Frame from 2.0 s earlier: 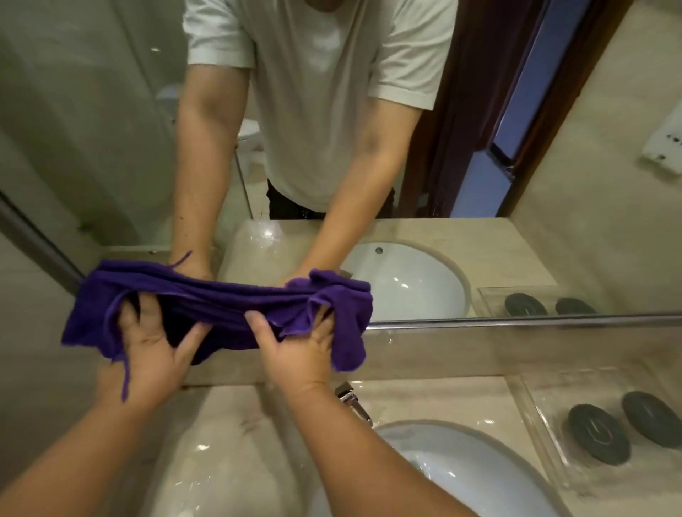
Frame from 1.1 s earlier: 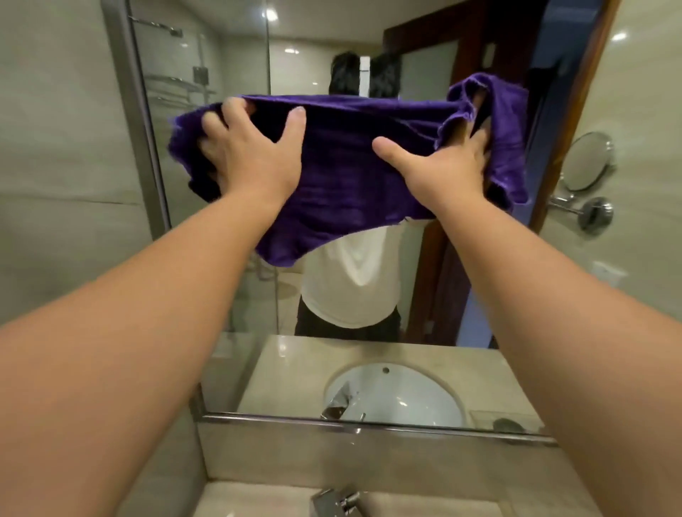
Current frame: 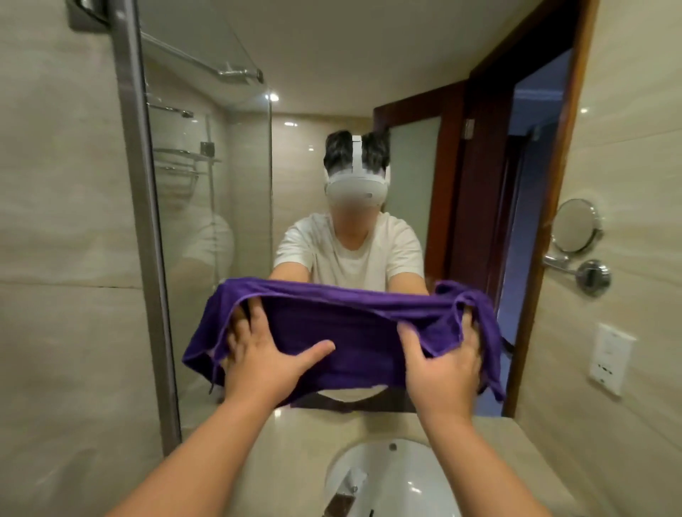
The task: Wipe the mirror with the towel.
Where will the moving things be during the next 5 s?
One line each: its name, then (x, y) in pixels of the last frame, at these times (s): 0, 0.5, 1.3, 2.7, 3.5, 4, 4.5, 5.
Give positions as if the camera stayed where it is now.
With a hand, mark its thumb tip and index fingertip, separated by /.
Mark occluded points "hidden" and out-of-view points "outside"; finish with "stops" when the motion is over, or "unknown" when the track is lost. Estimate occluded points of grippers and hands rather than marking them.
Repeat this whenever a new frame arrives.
purple towel: (343, 333) (335, 199) (326, 325) (268, 94) (277, 50) (328, 36) (265, 49) (422, 33)
left hand: (330, 342)/(248, 293) (297, 185)/(206, 139) (311, 307)/(260, 265) (256, 77)/(197, 1) (242, 12)/outside outside (240, 3)/outside outside
right hand: (401, 320)/(461, 305) (419, 172)/(456, 132) (352, 322)/(409, 296) (272, 39)/outside outside outside (286, 8)/outside outside

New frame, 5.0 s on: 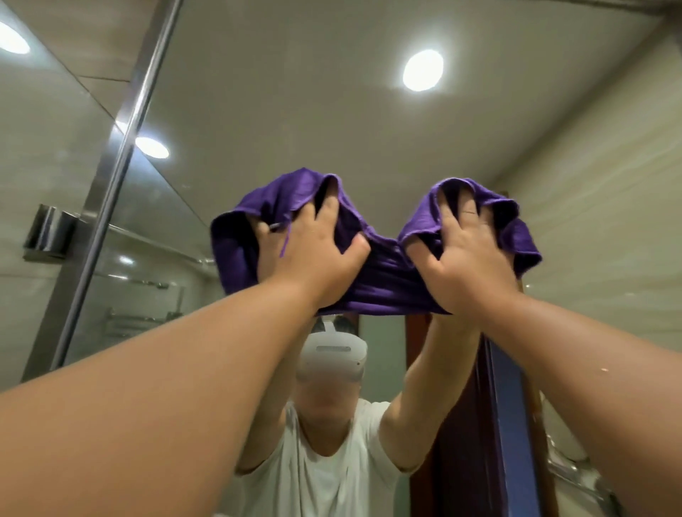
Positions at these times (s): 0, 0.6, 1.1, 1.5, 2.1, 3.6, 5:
purple towel: (378, 272) (325, 262) (233, 280) (218, 404) (178, 295) (117, 402) outside
left hand: (362, 232)/(330, 180) (294, 232)/(275, 175) (197, 252)/(166, 201) (189, 366)/(154, 295) (170, 319)/(164, 244) (109, 428)/(95, 350) outside
right hand: (409, 237)/(444, 188) (344, 217)/(380, 172) (247, 237)/(294, 189) (246, 366)/(302, 304) (164, 298)/(187, 236) (115, 412)/(152, 339) outside

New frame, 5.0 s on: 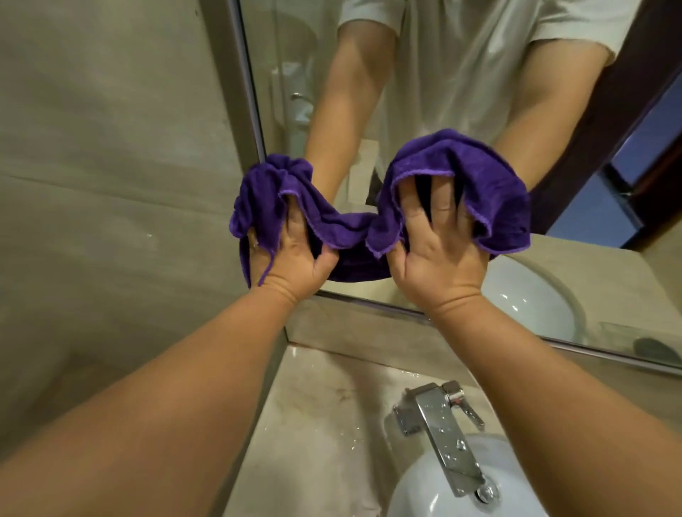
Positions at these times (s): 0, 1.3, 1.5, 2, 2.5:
purple towel: (368, 235) (409, 315) (451, 326) (531, 332) (635, 357)
left hand: (338, 234)/(284, 180) (398, 317)/(346, 294) (434, 329)/(398, 304) (528, 336)/(465, 319) (639, 361)/(565, 342)
right hand: (387, 222)/(404, 169) (429, 363)/(420, 318) (480, 374)/(479, 329) (547, 393)/(547, 353) (660, 424)/(642, 378)

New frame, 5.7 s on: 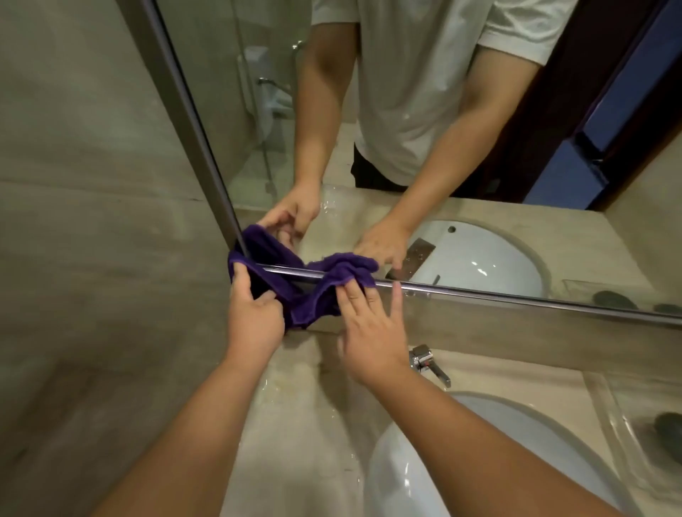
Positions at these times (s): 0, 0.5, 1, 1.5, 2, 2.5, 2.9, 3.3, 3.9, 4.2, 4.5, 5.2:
purple towel: (304, 290) (407, 358) (480, 411) (675, 426) outside outside (663, 258) outside (660, 245) outside outside outside
left hand: (275, 302)/(240, 257) (395, 289)/(399, 301) (472, 348)/(492, 395) (624, 382)/(620, 370) (634, 295)/(568, 329) (628, 222)/(680, 250) (561, 255)/(594, 259) outside (535, 217)/(554, 223) (605, 34)/(642, 44) (602, 29)/(644, 32) (485, 61)/(540, 71)
right hand: (338, 335)/(339, 283) (391, 376)/(423, 310) (519, 384)/(507, 372) outside outside outside outside outside (676, 243)/outside outside outside outside

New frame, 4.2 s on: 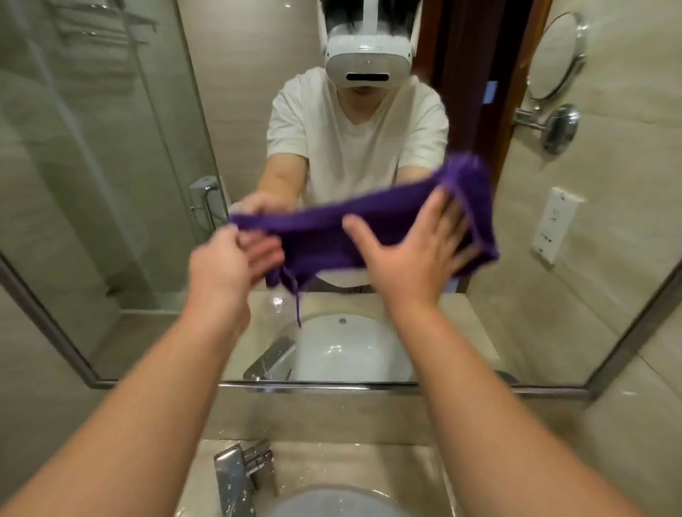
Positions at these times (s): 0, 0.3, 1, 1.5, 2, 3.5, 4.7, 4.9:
purple towel: (368, 222) (358, 240) (309, 257) (359, 181) (421, 206) (385, 253) outside outside
left hand: (235, 230)/(262, 231) (233, 228)/(260, 226) (181, 244)/(209, 248) (226, 165)/(267, 177) (327, 241)/(338, 259) (316, 267)/(333, 282) outside outside
right hand: (351, 216)/(450, 189) (355, 245)/(438, 232) (310, 263)/(387, 248) (385, 149)/(489, 132) (363, 167)/(426, 141) (378, 240)/(414, 214) outside outside

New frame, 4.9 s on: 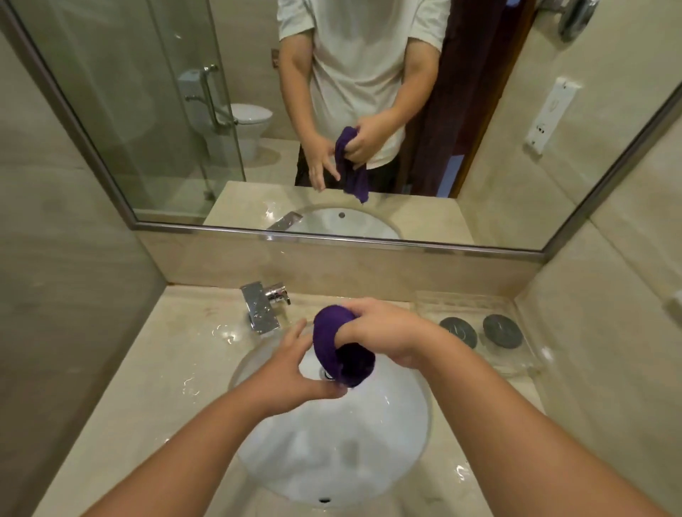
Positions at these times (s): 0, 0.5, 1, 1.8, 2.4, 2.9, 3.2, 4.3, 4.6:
purple towel: (341, 350) (325, 348) (360, 407) (356, 383) (323, 348) (328, 346) (327, 341) (336, 305) (339, 296)
left hand: (347, 389)/(341, 329) (320, 322)/(343, 332) (396, 406)/(391, 400) (361, 413)/(352, 392) (349, 358)/(344, 357) (328, 355)/(324, 344) (341, 346)/(331, 342) unknown
right hand: (335, 344)/(327, 337) (335, 362)/(333, 347) (366, 405)/(345, 360) (374, 392)/(365, 377) (311, 267)/(329, 302) (335, 310)/(332, 318) (325, 280)/(333, 294) unknown

